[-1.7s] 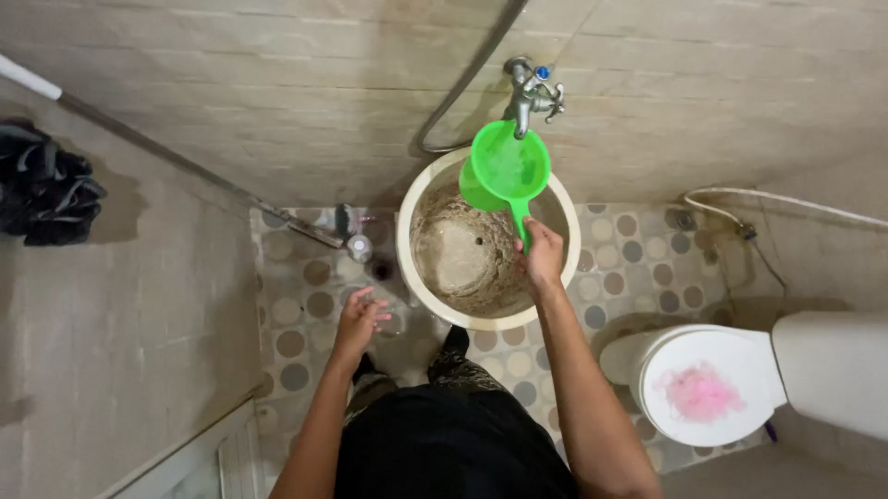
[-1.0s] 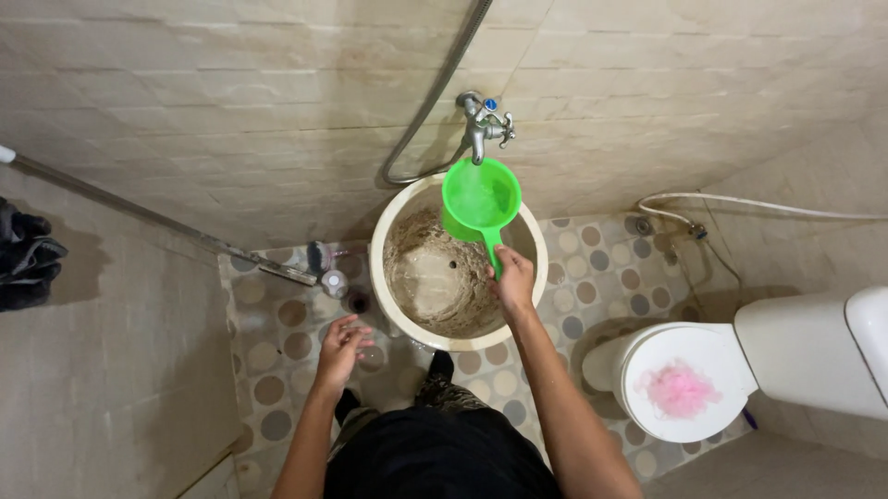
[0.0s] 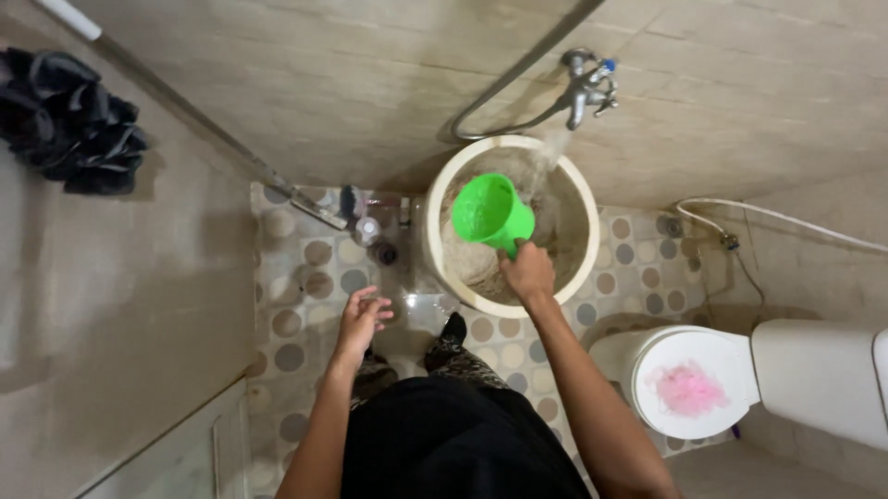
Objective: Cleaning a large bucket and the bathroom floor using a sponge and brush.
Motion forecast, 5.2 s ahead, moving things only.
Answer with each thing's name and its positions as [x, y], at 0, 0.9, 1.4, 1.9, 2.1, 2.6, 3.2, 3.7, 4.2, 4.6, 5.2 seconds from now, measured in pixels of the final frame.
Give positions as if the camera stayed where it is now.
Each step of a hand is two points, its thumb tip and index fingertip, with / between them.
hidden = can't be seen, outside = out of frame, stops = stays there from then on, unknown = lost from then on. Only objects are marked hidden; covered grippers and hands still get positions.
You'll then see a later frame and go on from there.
green plastic water dipper: [493, 213] [489, 239] [520, 317] [536, 456] [530, 434] [515, 426] [486, 390] [519, 441] [542, 390] [548, 339] [549, 188]
left hand: [378, 300]/[375, 290] [368, 281]/[372, 272] [376, 326]/[380, 315] [400, 418]/[401, 408] [407, 443]/[410, 432] [378, 457]/[382, 441] [338, 481]/[344, 463] [361, 471]/[367, 455] [446, 440]/[446, 429] [469, 392]/[469, 382] [449, 285]/[454, 279]
right hand: [500, 253]/[513, 247] [488, 286]/[503, 278] [527, 373]/[525, 382] [547, 487]/[539, 495] [533, 454]/[526, 458] [518, 456]/[514, 456] [492, 411]/[488, 415] [520, 451]/[514, 455] [540, 412]/[537, 416] [554, 395]/[550, 392] [546, 236]/[539, 238]

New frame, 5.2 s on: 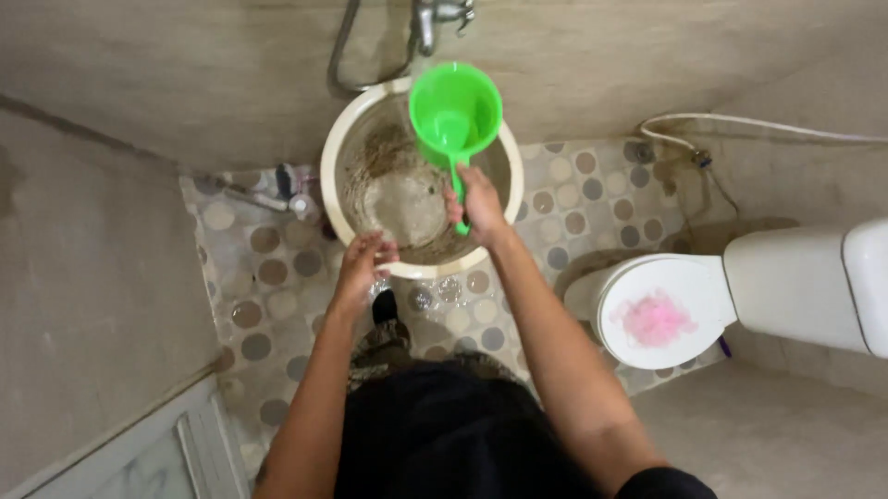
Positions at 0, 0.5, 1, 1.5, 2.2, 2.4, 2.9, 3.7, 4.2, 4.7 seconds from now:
green plastic water dipper: [455, 116] [422, 95] [414, 85] [421, 81] [422, 75] [424, 80] [427, 80] [434, 85] [546, 159] [610, 303]
left hand: [375, 244]/[383, 237] [369, 227]/[373, 221] [365, 223]/[372, 218] [363, 221]/[370, 215] [360, 220]/[367, 214] [359, 219]/[367, 214] [360, 221]/[367, 216] [357, 225]/[367, 221] [395, 248]/[404, 244] [484, 320]/[486, 315]
right hand: [461, 171]/[456, 175] [451, 136]/[445, 149] [443, 125]/[432, 140] [449, 122]/[439, 137] [452, 121]/[443, 135] [453, 125]/[443, 139] [454, 131]/[443, 144] [459, 140]/[447, 154] [545, 228]/[538, 230] [622, 352]/[612, 352]

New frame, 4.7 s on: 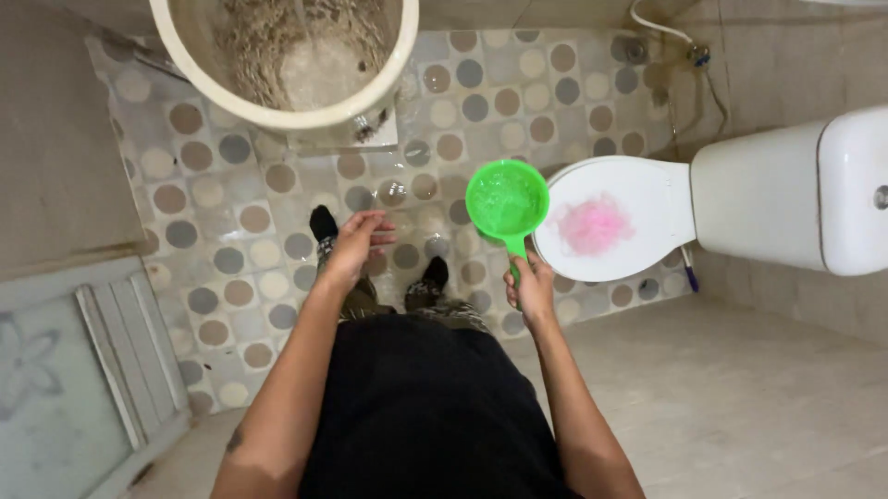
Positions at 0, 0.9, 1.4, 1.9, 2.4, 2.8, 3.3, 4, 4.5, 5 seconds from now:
green plastic water dipper: [506, 202] [474, 191] [506, 222] [460, 181] [501, 231] [403, 180] [345, 219] [247, 136] outside outside
left hand: [375, 220]/[382, 217] [365, 254]/[373, 247] [382, 246]/[389, 241] [376, 250]/[382, 244] [353, 255]/[362, 249] [298, 261]/[311, 255] [206, 281]/[220, 272] [205, 248]/[219, 242] [207, 146]/[222, 144] [208, 102]/[225, 102]
right hand: [514, 256]/[506, 257] [486, 221]/[484, 228] [495, 242]/[497, 249] [473, 205]/[472, 214] [498, 240]/[494, 256] [414, 210]/[410, 217] [362, 222]/[353, 225] [286, 158]/[282, 167] outside/[363, 19] [365, 5]/[356, 18]

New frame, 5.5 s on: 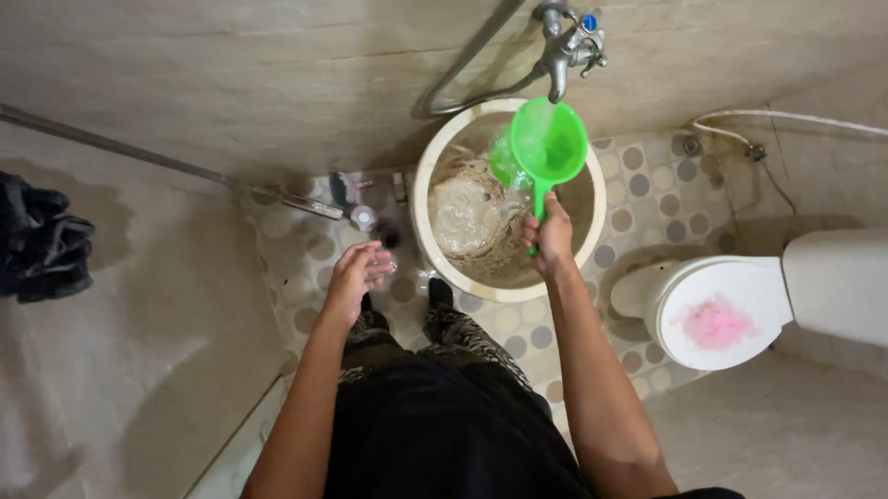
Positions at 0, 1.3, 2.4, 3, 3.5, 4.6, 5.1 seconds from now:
green plastic water dipper: [542, 146] [531, 141] [522, 147] [516, 154] [481, 230] [483, 192] [488, 161]
left hand: [369, 248]/[379, 245] [349, 238]/[361, 235] [351, 242]/[362, 239] [352, 241]/[363, 239] [421, 229]/[422, 227] [420, 169]/[423, 164] [420, 164]/[424, 156]
right hand: [549, 193]/[530, 198] [522, 198]/[527, 206] [513, 203]/[518, 214] [510, 214]/[514, 222] [497, 285]/[515, 275] [498, 249]/[513, 244] [495, 220]/[511, 219]

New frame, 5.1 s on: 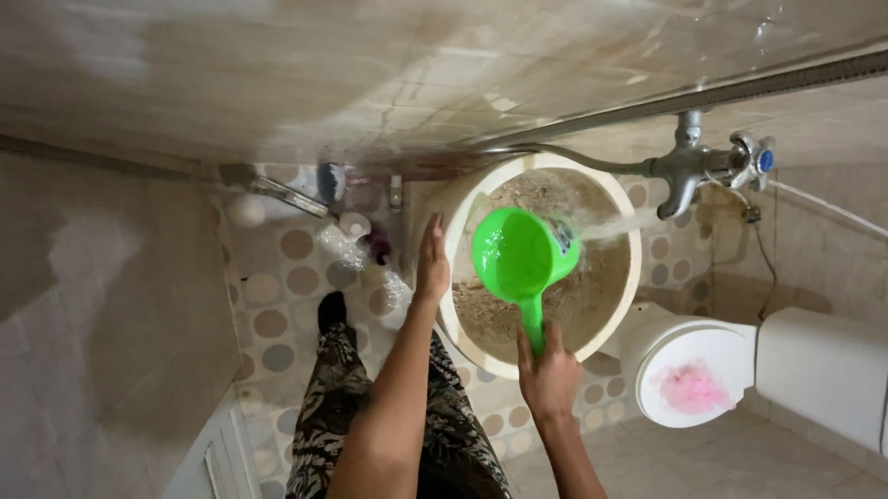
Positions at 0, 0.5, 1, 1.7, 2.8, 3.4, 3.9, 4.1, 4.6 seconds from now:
green plastic water dipper: [523, 255] [518, 272] [526, 258] [552, 248] [592, 262] [542, 236] [529, 229] [530, 240] [523, 244]
left hand: [439, 228]/[440, 211] [417, 269]/[429, 260] [436, 250]/[443, 242] [411, 278]/[418, 265] [396, 403]/[397, 385] [443, 395]/[439, 378] [534, 286]/[527, 271] [550, 268]/[544, 261] [557, 262]/[564, 284]
right hand: [521, 329]/[538, 327] [519, 355]/[536, 350] [525, 346]/[537, 345] [568, 308]/[553, 318] [605, 303]/[589, 317] [581, 267]/[559, 276] [571, 265]/[552, 282] [581, 270]/[568, 292] [568, 280]/[551, 297]

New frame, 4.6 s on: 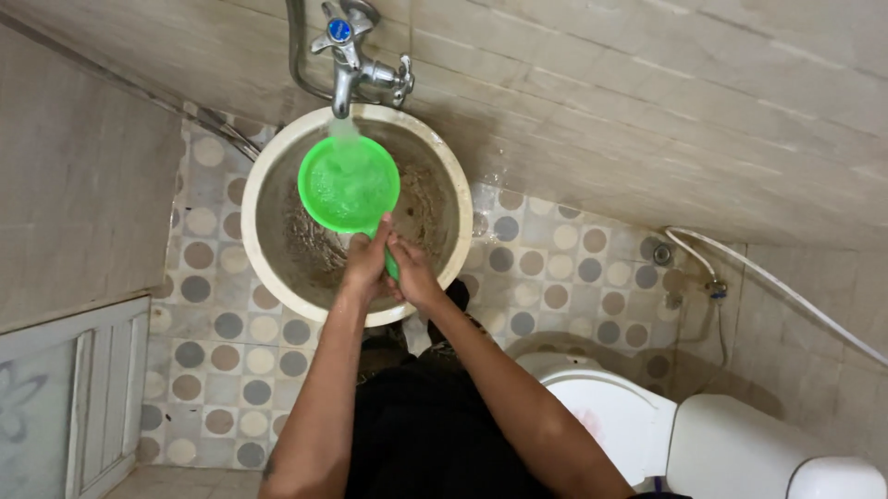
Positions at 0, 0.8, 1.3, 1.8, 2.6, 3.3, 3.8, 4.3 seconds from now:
green plastic water dipper: [350, 186] [399, 231] [396, 174] [410, 229] [323, 239] [331, 198] [328, 190] [327, 192]
left hand: [386, 216]/[396, 243] [406, 278]/[389, 285] [408, 225]/[392, 226] [407, 280]/[395, 271] [339, 282]/[341, 288] [344, 240]/[355, 248] [339, 233]/[343, 244] [339, 233]/[349, 241]
right hand: [393, 237]/[377, 252] [448, 244]/[437, 249] [442, 203]/[435, 196] [444, 243]/[422, 244] [445, 304]/[435, 296] [440, 301]/[423, 292] [453, 292]/[435, 285] [451, 281]/[433, 277]

